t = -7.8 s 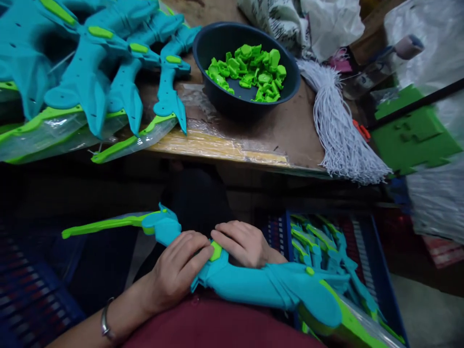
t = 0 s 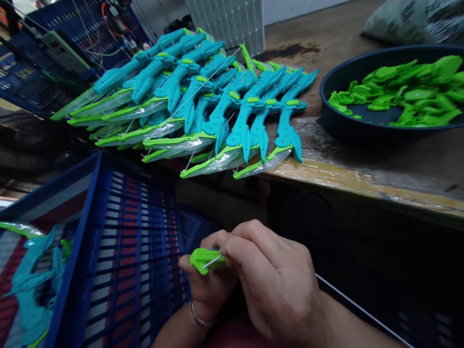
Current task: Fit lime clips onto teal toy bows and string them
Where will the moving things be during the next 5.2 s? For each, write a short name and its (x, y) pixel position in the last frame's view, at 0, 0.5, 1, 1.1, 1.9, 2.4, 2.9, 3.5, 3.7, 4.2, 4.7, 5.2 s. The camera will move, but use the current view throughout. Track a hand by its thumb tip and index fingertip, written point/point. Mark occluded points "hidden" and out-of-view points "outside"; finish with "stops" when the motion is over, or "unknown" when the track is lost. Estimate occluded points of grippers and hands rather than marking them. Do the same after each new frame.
teal toy bow with lime limbs: hidden hidden hidden (283, 302) (290, 291) (289, 294) (288, 293) (285, 292) (283, 287) (280, 287) (279, 291) (282, 289)
white bow string: (341, 294) (339, 282) (264, 212) (273, 218) (363, 260) (359, 260) (357, 257) (369, 265) (375, 270) (372, 282) (374, 283) (366, 276)
right hand: (223, 258)/(220, 259) (223, 255)/(213, 245) (259, 175)/(258, 197) (265, 164)/(267, 181) (241, 219)/(255, 226) (247, 221)/(252, 229) (251, 216)/(246, 223) (253, 218)/(243, 223) (252, 217)/(246, 227) (251, 219)/(249, 231) (253, 228)/(254, 235) (263, 222)/(264, 230)

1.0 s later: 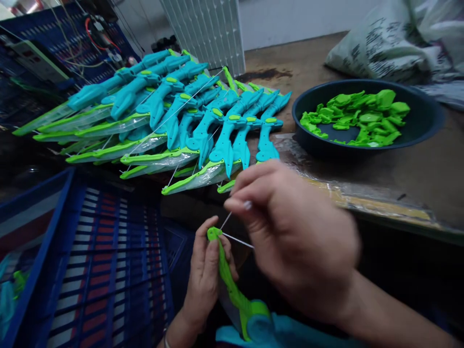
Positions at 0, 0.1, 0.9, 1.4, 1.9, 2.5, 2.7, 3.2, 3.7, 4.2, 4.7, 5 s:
teal toy bow with lime limbs: hidden (264, 327) (269, 315) (268, 319) (267, 318) (263, 317) (261, 313) (259, 312) (258, 316) (262, 313) (264, 320) (265, 324)
white bow string: (236, 239) (244, 245) (332, 276) (329, 276) (326, 274) (335, 282) (340, 287) (338, 299) (342, 299) (335, 292) (338, 299) (364, 306)
right hand: (230, 202)/(231, 222) (237, 190)/(239, 206) (220, 241)/(235, 246) (228, 241)/(232, 249) (231, 236)/(226, 244) (233, 238)/(222, 245) (232, 238)/(225, 249) (231, 240)/(229, 253) (234, 248)/(234, 256) (243, 242)/(244, 250) (232, 247)/(231, 255) (248, 249)/(246, 258)

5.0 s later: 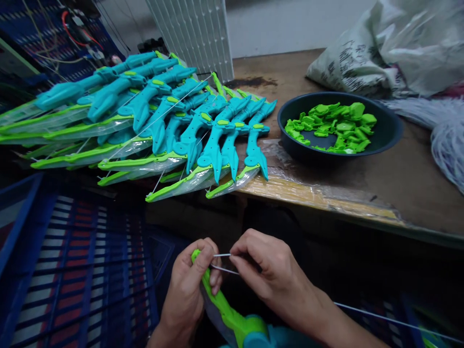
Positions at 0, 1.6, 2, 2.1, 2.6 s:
left hand: (215, 244)/(216, 267) outside unknown

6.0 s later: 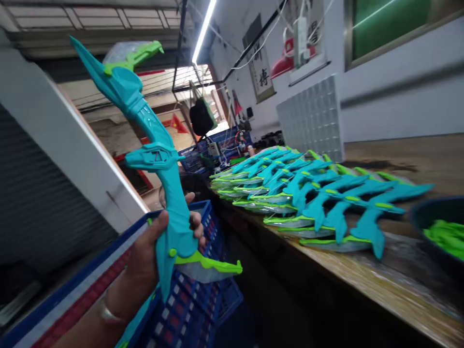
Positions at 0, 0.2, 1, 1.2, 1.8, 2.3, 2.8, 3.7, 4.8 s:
teal toy bow with lime limbs: (161, 159) (222, 186) (309, 241) (316, 249) (357, 285) (359, 286) (354, 293) (372, 315) (324, 272)
lime plastic clip: hidden hidden (367, 299) (361, 294) (361, 295) (360, 292) (349, 304) (364, 319) hidden
left hand: (170, 209)/(190, 196) (229, 239)/(241, 218) (325, 274)/(327, 276) (320, 271)/(321, 261) (357, 299)/(364, 296) (359, 299)/(373, 298) (346, 304)/(357, 299) (361, 315)/(368, 315) (334, 280)/(334, 280)

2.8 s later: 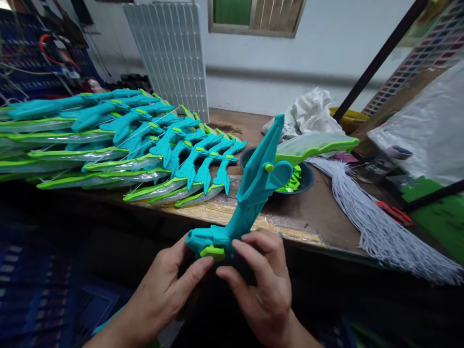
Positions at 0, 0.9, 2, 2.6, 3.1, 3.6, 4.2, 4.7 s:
teal toy bow with lime limbs: (216, 242) (227, 249) (195, 230) (202, 231) (215, 239) (217, 245) (216, 247) (219, 250)
lime plastic clip: (212, 252) (222, 257) hidden hidden hidden hidden hidden hidden
lime plastic clip: hidden hidden hidden (273, 172) (232, 231) (233, 240) (225, 251) (228, 255)
left hand: (211, 256)/(218, 242) (220, 258)/(224, 249) (202, 235)/(203, 231) (207, 235)/(204, 242) (226, 243)/(225, 244) (226, 251)/(225, 249) (225, 253)/(226, 254) (226, 254)/(224, 257)
right hand: (226, 266)/(234, 244) (227, 261)/(232, 242) (262, 180)/(262, 185) (271, 171)/(272, 169) (232, 244)/(226, 233) (236, 244)/(234, 240) (231, 260)/(224, 257) (233, 260)/(236, 237)

